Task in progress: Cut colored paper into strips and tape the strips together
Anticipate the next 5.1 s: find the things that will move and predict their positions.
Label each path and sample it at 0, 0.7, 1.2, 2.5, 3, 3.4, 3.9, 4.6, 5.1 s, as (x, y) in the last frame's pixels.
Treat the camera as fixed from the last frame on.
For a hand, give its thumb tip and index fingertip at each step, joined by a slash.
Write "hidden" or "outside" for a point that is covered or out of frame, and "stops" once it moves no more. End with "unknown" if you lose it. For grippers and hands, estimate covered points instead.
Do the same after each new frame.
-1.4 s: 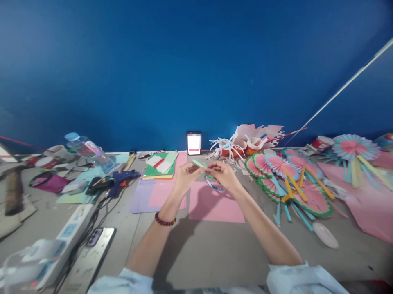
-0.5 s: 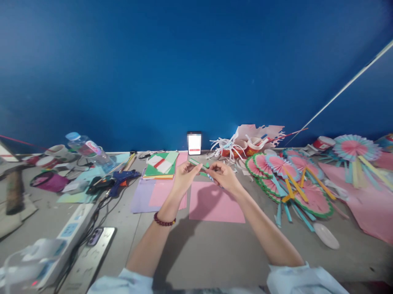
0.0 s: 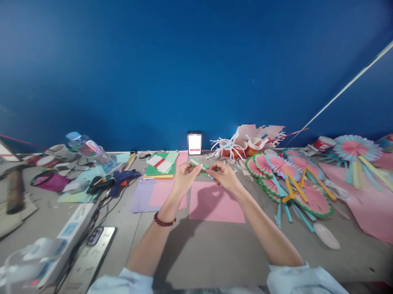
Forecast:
green paper strip: (201, 167) (200, 167) (199, 167) (198, 166) (197, 164) (195, 163) stops

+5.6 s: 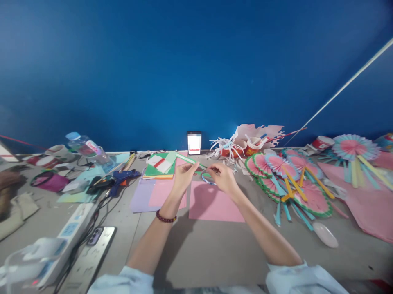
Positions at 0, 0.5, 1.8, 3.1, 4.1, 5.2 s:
roll of white tape: (210, 178) (210, 177) (209, 176) hidden hidden (216, 163)
left hand: (200, 163)/(200, 169) (201, 162)/(202, 170) (199, 162)/(200, 167) (204, 167)/(203, 166) (210, 169)/(208, 168) (205, 165)/(203, 163)
right hand: (208, 169)/(207, 171) (209, 169)/(208, 171) (209, 169)/(208, 171) (207, 170)/(205, 174) (213, 170)/(213, 172) (220, 161)/(222, 166)

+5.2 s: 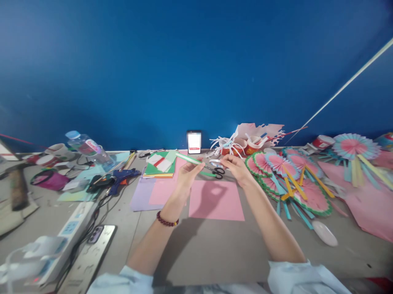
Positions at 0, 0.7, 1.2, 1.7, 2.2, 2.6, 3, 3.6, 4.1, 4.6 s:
roll of white tape: (216, 162) (230, 166) (235, 168) stops
left hand: (205, 164)/(203, 162) (191, 158)/(190, 160) (191, 157)/(190, 160) (195, 159)/(193, 163) (207, 169)/(204, 164) (210, 172)/(202, 157) (206, 165)/(204, 166) (204, 164)/(203, 166) (190, 157)/(188, 159) (188, 157)/(186, 159)
right hand: (220, 160)/(222, 165) (232, 171)/(230, 173) (197, 187)/(195, 184) (198, 182)/(193, 186) (221, 161)/(217, 157) (207, 171)/(207, 174) (207, 175)/(208, 175) (206, 176)/(209, 181) (205, 181)/(209, 186) (211, 178)/(212, 185)

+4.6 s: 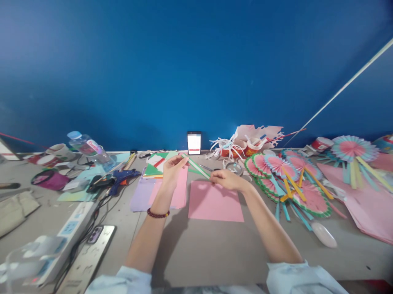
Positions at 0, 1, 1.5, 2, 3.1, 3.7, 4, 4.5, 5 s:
green paper strip: (196, 166) (208, 167) (209, 170) (210, 175) (197, 154) (190, 152) (173, 153) (183, 156) (188, 159)
white tape backing strip: hidden hidden hidden hidden (217, 154) (217, 157) (229, 156) (221, 145) (218, 145)
left hand: (189, 157)/(186, 160) (204, 166)/(203, 167) (206, 169)/(206, 169) (206, 170)/(210, 171) (185, 156)/(185, 158) (172, 152)/(170, 152) (167, 150)/(166, 151) (177, 153)/(176, 155) (183, 154)/(181, 157)
right hand: (211, 179)/(211, 186) (212, 166)/(208, 165) (210, 167)/(208, 168) (211, 168)/(208, 169) (235, 150)/(234, 154) (223, 159)/(222, 160) (232, 154)/(231, 155) (227, 141)/(224, 143) (226, 145)/(222, 146)

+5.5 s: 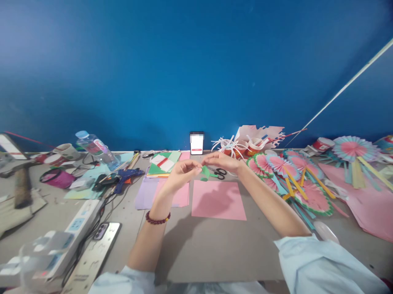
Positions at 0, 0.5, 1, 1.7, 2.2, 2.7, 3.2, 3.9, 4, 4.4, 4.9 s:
green paper strip: (206, 171) (224, 193) (226, 200) (213, 213) stops
left hand: (203, 168)/(202, 171) (212, 186)/(213, 189) (199, 190)/(201, 192) (201, 236)/(202, 224) (201, 236)/(200, 225) (199, 236)/(200, 225) (200, 236)/(200, 225) (200, 236)/(201, 221) stops
right hand: (205, 161)/(201, 166) (222, 194)/(219, 194) (222, 196)/(223, 197) (198, 209)/(201, 209) (200, 214)/(204, 215) stops

